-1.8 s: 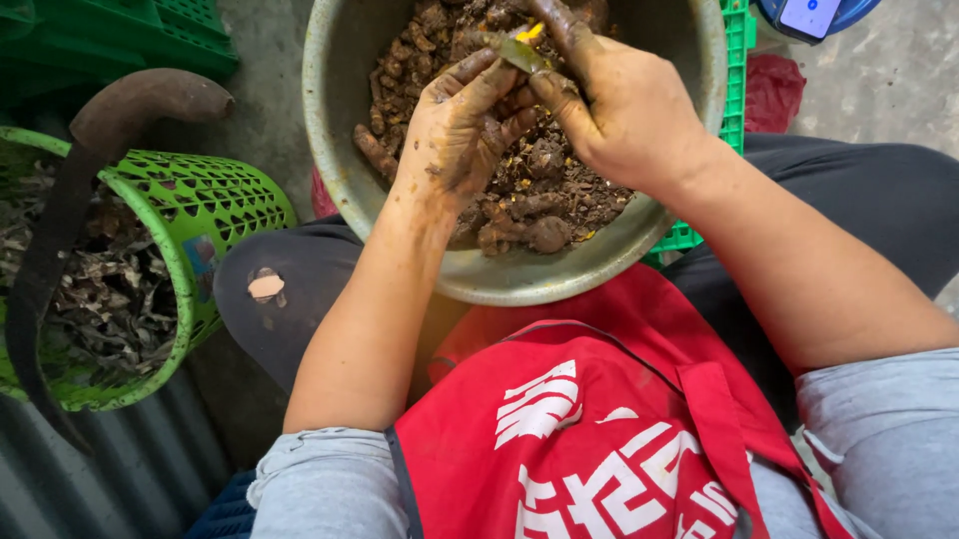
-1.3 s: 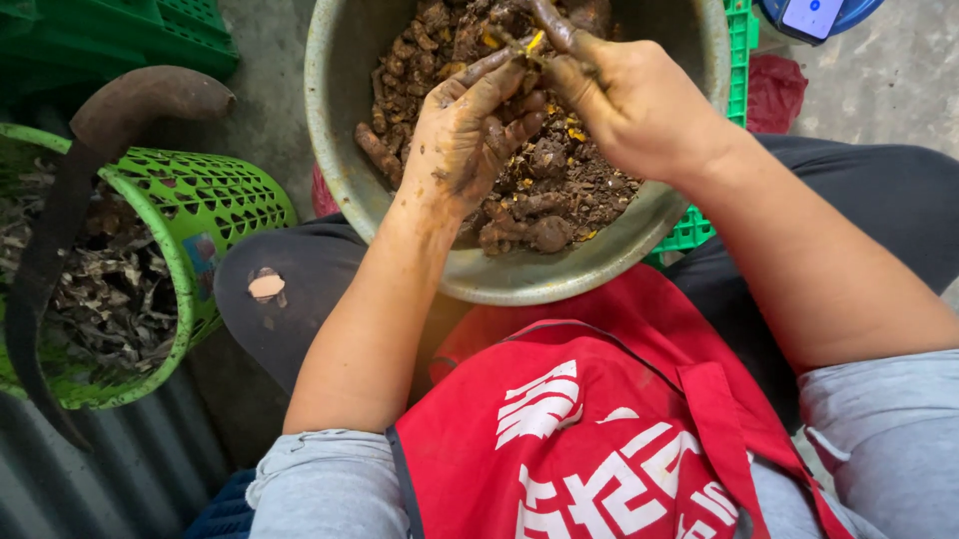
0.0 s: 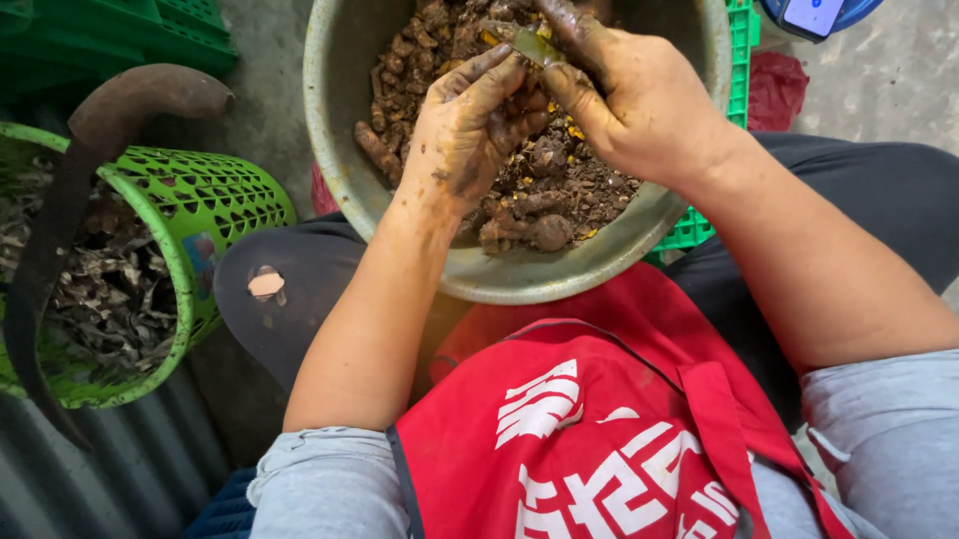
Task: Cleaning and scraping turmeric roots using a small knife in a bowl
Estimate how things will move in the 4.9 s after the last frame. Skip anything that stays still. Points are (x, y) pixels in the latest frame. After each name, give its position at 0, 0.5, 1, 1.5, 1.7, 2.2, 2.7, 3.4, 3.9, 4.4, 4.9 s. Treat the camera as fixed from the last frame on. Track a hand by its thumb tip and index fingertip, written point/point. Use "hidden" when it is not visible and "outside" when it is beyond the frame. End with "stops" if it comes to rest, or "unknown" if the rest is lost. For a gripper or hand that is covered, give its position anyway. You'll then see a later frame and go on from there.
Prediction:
small knife: (542, 51) (554, 44) (564, 37) (565, 45) (562, 60) (556, 63) (556, 66) (569, 45) (574, 75) stops
small partly peeled turmeric root: (530, 36) (482, 31) (528, 29) (534, 30) (538, 41) (544, 39) (545, 43) (555, 40) (560, 49) (561, 59) (541, 64)
left hand: (518, 68)/(525, 54) (466, 14)/(474, 9) (513, 42)/(535, 55) (538, 73)/(540, 28) (537, 86)/(539, 33) (535, 77)/(531, 52) (533, 84)/(531, 46) (548, 68)/(562, 54) (540, 80)/(561, 37) (538, 83)/(563, 42) (527, 68)/(540, 44)
right hand: (551, 75)/(537, 11) outside/(654, 64) (549, 74)/(580, 34) (553, 96)/(582, 40) (550, 94)/(592, 65) (558, 102)/(584, 83) (549, 104)/(581, 89) (557, 90)/(579, 77) (546, 97)/(587, 79) (539, 99)/(597, 69) (550, 115)/(604, 85)

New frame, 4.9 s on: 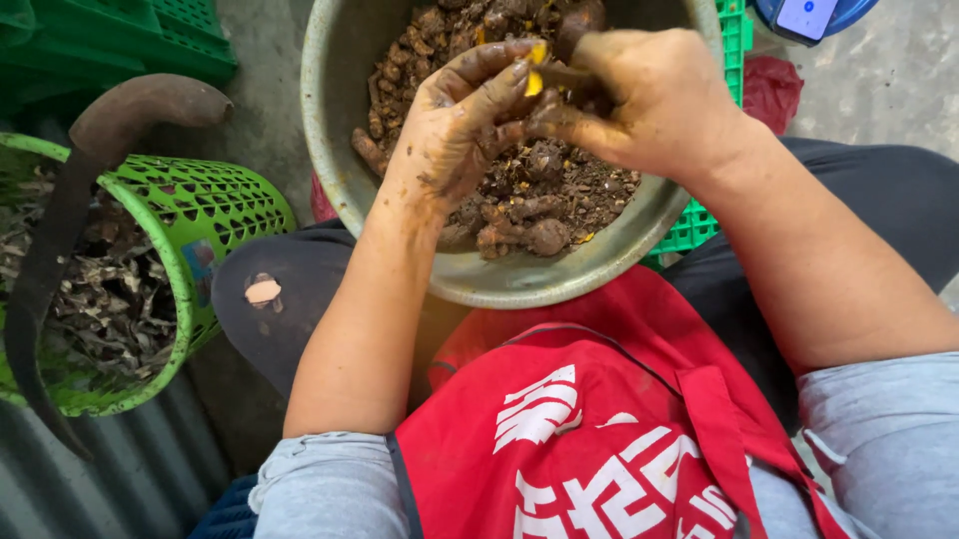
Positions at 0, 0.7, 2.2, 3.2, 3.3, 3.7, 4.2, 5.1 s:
small knife: (569, 75) (569, 63) (561, 68) (539, 105) (551, 77) (552, 66) (550, 80) (556, 53)
small partly peeled turmeric root: (535, 69) (542, 77) (528, 58) (513, 64) (506, 59) (525, 74) (529, 67) (530, 49)
left hand: (520, 73)/(534, 49) (535, 80)/(551, 47) (520, 65)/(520, 43) (503, 52)/(512, 33) (500, 47)/(507, 20) (520, 68)/(528, 47) (518, 72)/(531, 50) (525, 67)/(524, 34)
right hand: (545, 119)/(598, 89) (543, 117)/(589, 66) (524, 102)/(588, 72) (523, 124)/(567, 110) (535, 105)/(583, 87) (525, 107)/(576, 75) (526, 109)/(568, 82) (569, 61)/(553, 9)

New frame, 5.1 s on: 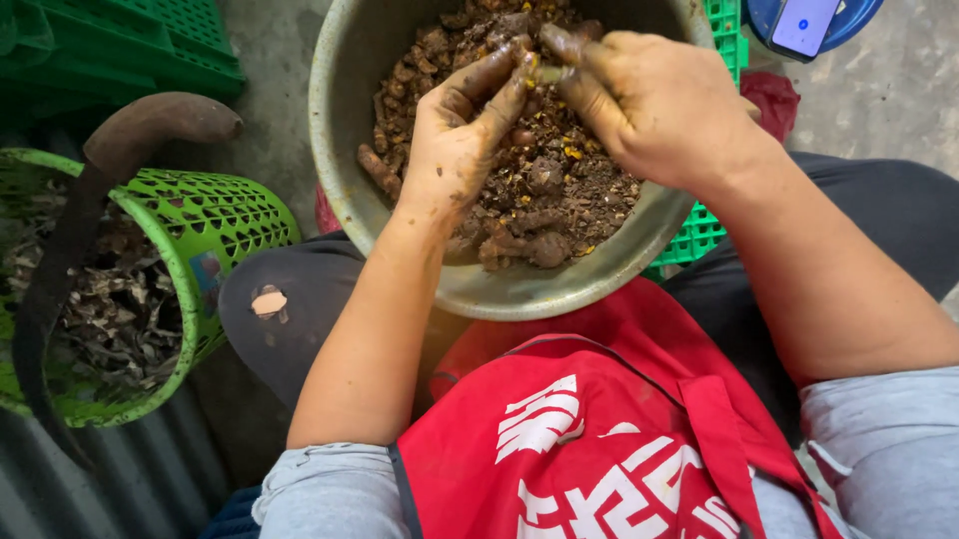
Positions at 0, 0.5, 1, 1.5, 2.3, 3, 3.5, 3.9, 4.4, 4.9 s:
small knife: (554, 75) (540, 98) (542, 103) (544, 100) (541, 94) (549, 87) (542, 85) (546, 94) (550, 91) (549, 106)
small partly peeled turmeric root: (529, 70) (523, 76) (524, 81) (533, 83) (524, 75) (523, 88) (528, 62) (510, 57) (527, 79) (527, 102)
left hand: (524, 88)/(524, 56) (518, 103)/(521, 65) (516, 104)/(522, 69) (518, 104)/(528, 75) (499, 96)/(519, 77) (511, 92)/(528, 80) (512, 84)/(518, 71) (505, 75)/(520, 50) (511, 89)/(530, 54) (514, 93)/(532, 75)
right hand: (567, 83)/(551, 33) (552, 114)/(578, 102) (550, 117)/(525, 32) (554, 115)/(552, 69) (553, 113)/(526, 41) (546, 101)/(525, 53) (546, 105)/(531, 48) (558, 79)/(532, 29) (534, 128)/(571, 96) (520, 145)/(575, 107)

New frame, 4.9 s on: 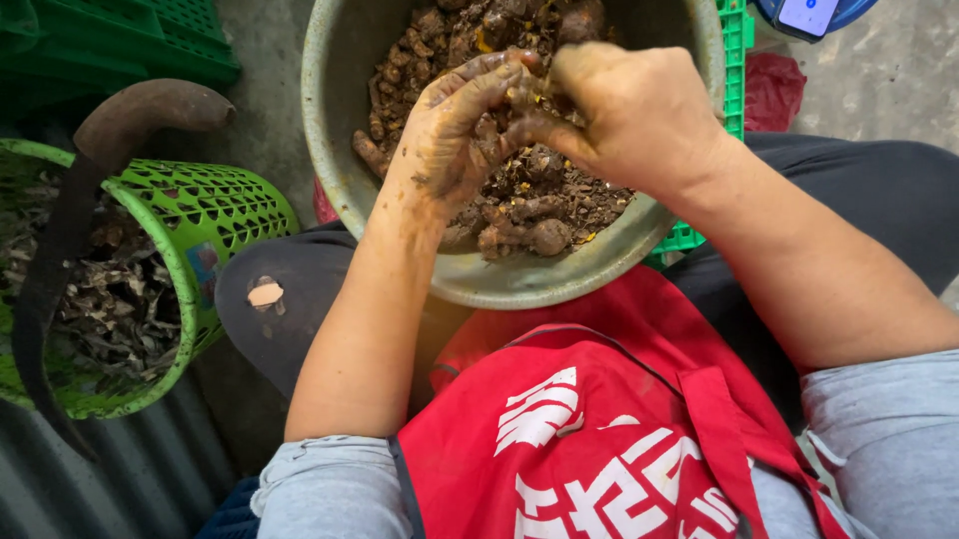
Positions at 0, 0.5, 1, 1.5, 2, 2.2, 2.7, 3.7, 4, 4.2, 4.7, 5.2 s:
small knife: (548, 90) (549, 107) (556, 85) (549, 102) (552, 97) (555, 102) (582, 50) (562, 49) (552, 72) (560, 55) (565, 52) (558, 86)
small partly peeled turmeric root: (526, 85) (527, 90) (531, 84) (534, 86) (537, 91) (536, 93) (508, 57) (535, 59) (542, 58) (537, 59) (520, 44) (542, 71)
left hand: (512, 76)/(531, 58) (517, 82)/(530, 62) (515, 76)/(514, 58) (520, 80)/(514, 66) (528, 74)/(521, 72) (530, 81)/(520, 79) (486, 42)/(472, 46) (524, 71)/(522, 50) (518, 73)/(516, 57) (523, 70)/(516, 52) (498, 57)/(495, 28) (520, 85)/(529, 60)
right hand: (519, 131)/(575, 91) (523, 134)/(559, 92) (528, 129)/(577, 89) (523, 138)/(572, 99) (532, 135)/(568, 94) (520, 146)/(573, 99) (546, 108)/(587, 30) (540, 82)/(582, 38) (547, 95)/(578, 78) (543, 78)/(576, 45) (555, 94)/(585, 45) (541, 105)/(588, 89)

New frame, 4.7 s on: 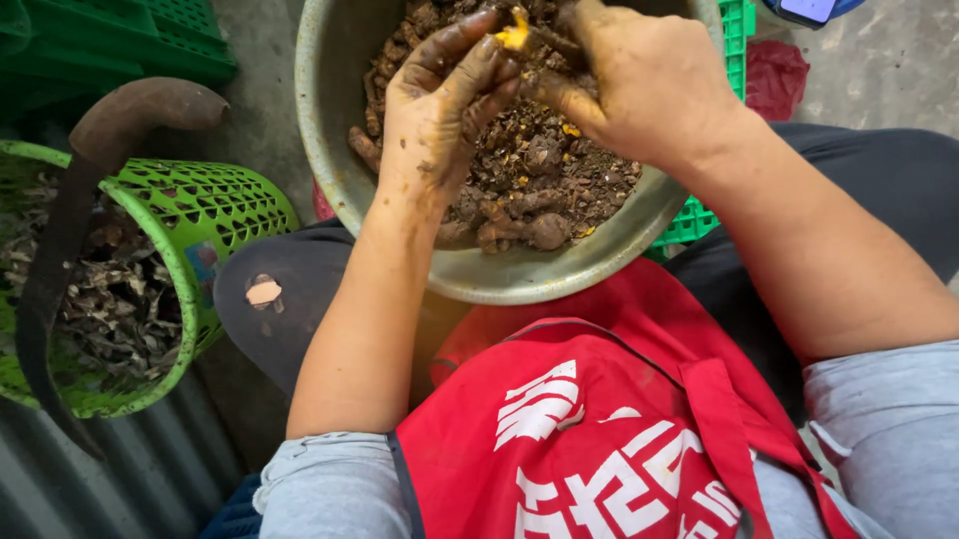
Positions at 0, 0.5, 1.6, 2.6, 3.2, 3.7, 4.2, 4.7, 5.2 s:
small knife: (560, 42) (554, 77) (555, 63) (553, 52) (557, 76) (557, 77) (560, 65) (576, 52) (550, 70)
small partly peeled turmeric root: (514, 34) (537, 62) (540, 48) (536, 62) (532, 59) (528, 58) (525, 52) (521, 56) (532, 59)
left hand: (492, 48)/(489, 19) (514, 77)/(524, 51) (518, 70)/(532, 31) (521, 69)/(520, 54) (518, 73)/(513, 64) (514, 68)/(507, 61) (516, 66)/(505, 17) (512, 72)/(500, 8) (530, 84)/(531, 32)
right hand: (551, 85)/(580, 34) (537, 97)/(585, 80) (534, 107)/(578, 69) (540, 96)/(583, 52) (534, 98)/(582, 83) (535, 97)/(584, 81) (530, 93)/(598, 69) (542, 84)/(583, 55) (535, 118)/(573, 62)

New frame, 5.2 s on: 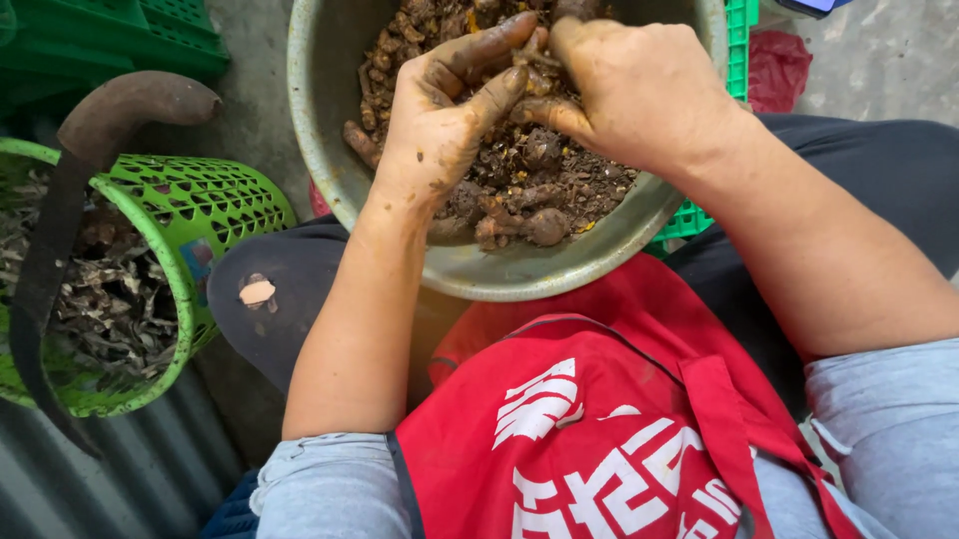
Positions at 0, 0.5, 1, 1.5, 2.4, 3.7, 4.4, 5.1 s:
small knife: (548, 61) (555, 64) (541, 88) (550, 77) (535, 132) (574, 98) (556, 37) (535, 52)
small partly peeled turmeric root: (529, 51) (534, 52) (531, 63) (533, 50) (511, 81) hidden hidden hidden
muddy unpeeled turmeric root: hidden hidden hidden hidden hidden hidden (505, 59) (527, 84)
left hand: (527, 77)/(528, 23) (524, 65)/(519, 45) (520, 66)/(516, 48) (517, 70)/(509, 36) (511, 67)/(487, 44) (418, 147)/(421, 114) (491, 52)/(489, 25) (506, 72)/(515, 31)
right hand: (532, 111)/(572, 54) (528, 110)/(582, 74) (529, 110)/(575, 83) (527, 105)/(582, 75) (516, 160)/(576, 139) (573, 112)/(602, 64) (572, 85)/(559, 38) (537, 119)/(578, 62)

